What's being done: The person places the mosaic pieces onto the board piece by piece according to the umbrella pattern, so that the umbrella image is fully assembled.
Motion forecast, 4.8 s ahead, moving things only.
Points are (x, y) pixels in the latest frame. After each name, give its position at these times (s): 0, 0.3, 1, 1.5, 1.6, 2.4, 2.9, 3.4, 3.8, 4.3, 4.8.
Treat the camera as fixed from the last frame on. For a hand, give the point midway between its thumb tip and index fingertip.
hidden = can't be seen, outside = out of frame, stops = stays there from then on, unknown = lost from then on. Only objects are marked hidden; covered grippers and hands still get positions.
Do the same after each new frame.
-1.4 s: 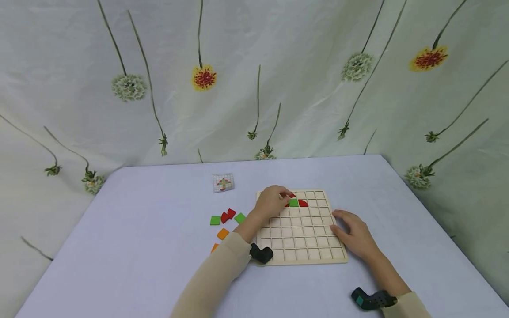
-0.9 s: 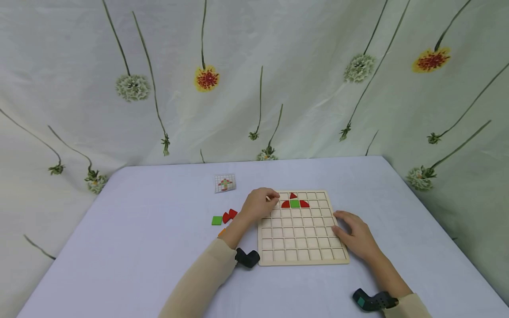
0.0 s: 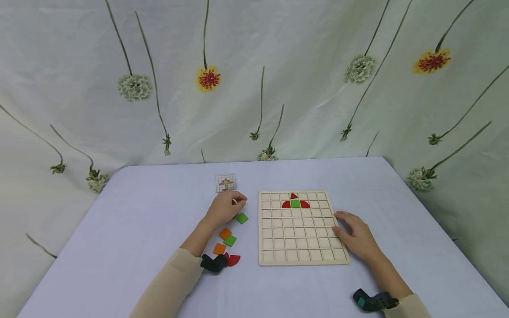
red quarter-circle mosaic piece: (227, 218) (227, 218) (226, 216) (226, 215) (226, 215) (228, 212) (246, 210) (260, 210) (269, 208) (276, 211) (278, 213)
left hand: (236, 202) (226, 203) (219, 214) (219, 215) (219, 215) (220, 209) (238, 206) (251, 205) (259, 204) (268, 207) (270, 209)

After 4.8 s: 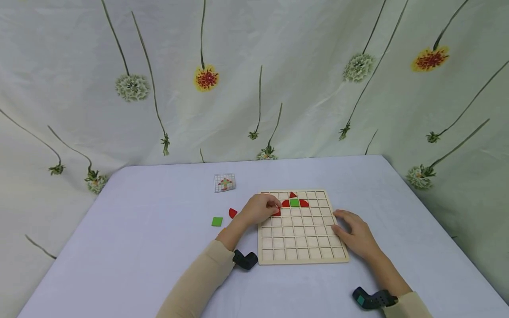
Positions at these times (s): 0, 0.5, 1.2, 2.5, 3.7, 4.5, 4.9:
green square mosaic piece: (217, 222) (217, 222) (217, 222) hidden (215, 218) (236, 208) (248, 208)
left hand: (269, 208) (270, 209) (266, 207) (221, 212) (209, 220) (229, 211) (241, 209)

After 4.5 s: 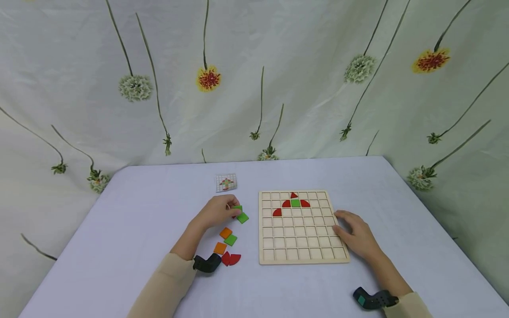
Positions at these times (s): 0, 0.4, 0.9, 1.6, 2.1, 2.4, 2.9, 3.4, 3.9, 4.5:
green square mosaic piece: (237, 208) (249, 207) (265, 208) (283, 209) (287, 210) stops
left hand: (231, 211) (242, 209) (257, 208) (274, 207) (279, 208) (279, 209) (280, 207) (278, 208) (266, 206) (238, 208)

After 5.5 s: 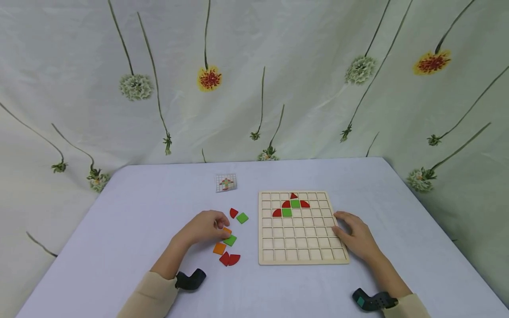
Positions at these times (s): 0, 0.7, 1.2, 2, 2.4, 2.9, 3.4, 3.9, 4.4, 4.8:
orange square mosaic piece: (227, 232) (228, 233) (226, 237) (242, 218) (257, 212) (274, 212) (290, 211) (297, 213) stops
left hand: (219, 231) (219, 233) (217, 233) (234, 213) (249, 209) (268, 208) (282, 207) (287, 208) (288, 209) (287, 213)

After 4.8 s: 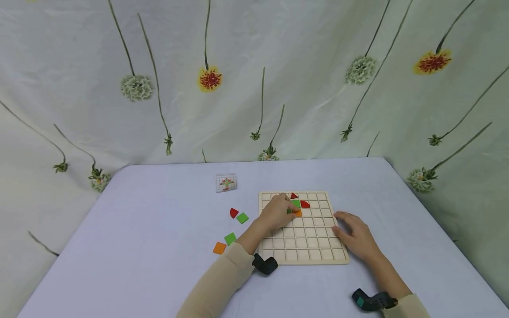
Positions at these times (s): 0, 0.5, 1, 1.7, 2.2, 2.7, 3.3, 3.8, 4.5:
green square mosaic piece: (243, 218) (243, 218) (243, 218) (243, 218) (242, 216) (243, 218) (253, 207) (261, 204) (280, 204)
left hand: (287, 213) (282, 210) (266, 210) (242, 213) (239, 216) (237, 219) (246, 209) (254, 207) (273, 205)

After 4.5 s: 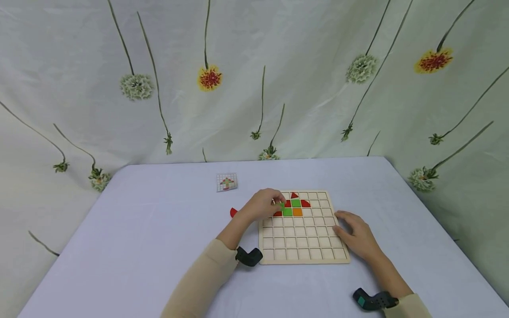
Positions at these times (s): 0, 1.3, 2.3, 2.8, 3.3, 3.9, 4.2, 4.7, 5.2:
green square mosaic piece: (281, 203) (308, 212) stops
left hand: (273, 205) (298, 208) (295, 209) (287, 207) (270, 204) (248, 202) (236, 203) (227, 210) (226, 213)

